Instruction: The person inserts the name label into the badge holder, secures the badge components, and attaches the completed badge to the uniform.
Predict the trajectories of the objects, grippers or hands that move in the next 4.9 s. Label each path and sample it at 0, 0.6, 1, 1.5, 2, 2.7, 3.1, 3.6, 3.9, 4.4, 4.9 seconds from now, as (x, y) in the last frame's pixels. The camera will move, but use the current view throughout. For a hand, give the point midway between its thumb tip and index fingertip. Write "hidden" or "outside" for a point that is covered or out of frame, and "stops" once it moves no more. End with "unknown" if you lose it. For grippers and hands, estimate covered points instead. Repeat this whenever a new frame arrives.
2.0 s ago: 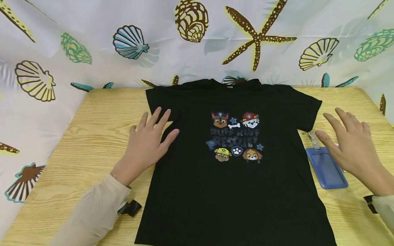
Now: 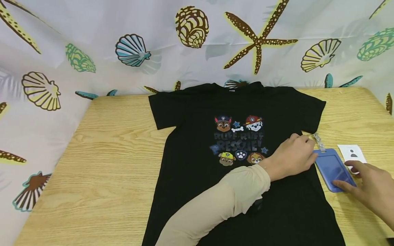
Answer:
blue plastic badge holder: (334, 169) (332, 170) (333, 169) (335, 169) (334, 167) (337, 160) (326, 157) (309, 154) (298, 152) (282, 155) (276, 156)
clear badge strap with metal clip: (319, 141) (319, 141) (319, 141) (321, 142) (320, 143) (319, 133) (303, 133) (280, 136) (270, 136) (250, 144) (243, 146)
left hand: (289, 151) (288, 152) (291, 152) (298, 156) (295, 145) (296, 142) (282, 142) (265, 145) (255, 144) (239, 151) (221, 142)
right hand: (314, 170) (311, 170) (309, 170) (312, 168) (315, 170) (325, 162) (314, 159) (297, 154) (288, 151) (275, 147) (268, 146)

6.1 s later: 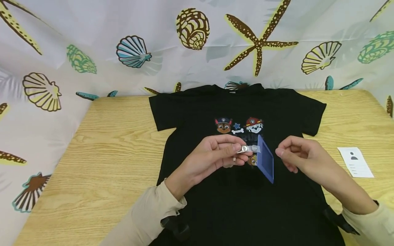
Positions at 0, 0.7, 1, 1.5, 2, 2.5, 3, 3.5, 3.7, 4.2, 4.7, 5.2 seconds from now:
blue plastic badge holder: (265, 159) (264, 169) (262, 170) (256, 174) (255, 166) (256, 174) (260, 164) (257, 163) (253, 161) (253, 162) (251, 160) (250, 159)
clear badge strap with metal clip: (249, 149) (254, 154) (253, 161) (253, 167) (253, 165) (253, 164) (252, 154) (252, 156) (253, 157) (250, 158) (250, 151) (250, 149)
left hand: (227, 145) (235, 151) (238, 161) (239, 167) (238, 167) (236, 164) (234, 154) (227, 156) (226, 158) (223, 157) (222, 150) (221, 147)
right hand: (259, 149) (249, 159) (247, 161) (246, 168) (245, 167) (247, 166) (250, 158) (255, 157) (256, 159) (252, 160) (245, 159) (239, 155)

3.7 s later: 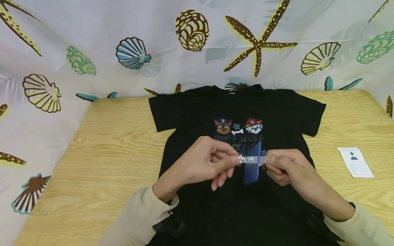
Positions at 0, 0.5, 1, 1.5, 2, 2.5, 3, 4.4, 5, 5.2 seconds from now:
blue plastic badge holder: (252, 164) (252, 165) (250, 162) (249, 161) (250, 163) (254, 164) (254, 164) (265, 159) (273, 159) (277, 160)
clear badge strap with metal clip: (252, 160) (249, 161) (249, 154) (249, 151) (250, 155) (252, 157) stops
left hand: (225, 161) (223, 159) (221, 153) (220, 150) (221, 153) (224, 155) (224, 155) (223, 152) stops
right hand: (255, 162) (251, 163) (244, 161) (238, 157) (233, 157) (234, 158) (233, 160) (241, 156) (249, 156) (252, 156)

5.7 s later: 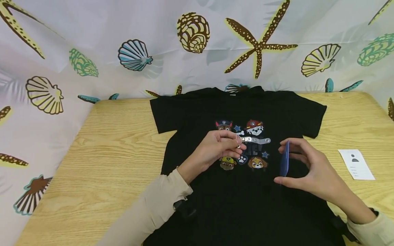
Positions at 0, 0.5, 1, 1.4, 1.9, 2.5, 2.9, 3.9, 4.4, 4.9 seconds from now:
blue plastic badge holder: (285, 160) (286, 160) (285, 161) (284, 162) (282, 163) (282, 164) stops
clear badge strap with metal clip: (254, 140) (259, 133) (256, 132) (257, 135) (257, 135) (258, 136) (257, 135) (260, 140) stops
left hand: (227, 141) (235, 132) (235, 130) (234, 135) (232, 134) (231, 137) (230, 137) (231, 139) stops

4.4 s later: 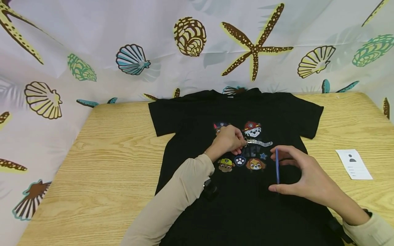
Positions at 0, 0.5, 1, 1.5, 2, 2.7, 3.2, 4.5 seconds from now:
blue plastic badge holder: (277, 167) (277, 167) (277, 167) (277, 168) (279, 170) (277, 172) (277, 170) (252, 165)
left hand: (229, 142) (229, 142) (229, 143) (234, 151) (238, 163) (239, 171) (239, 172) (217, 155)

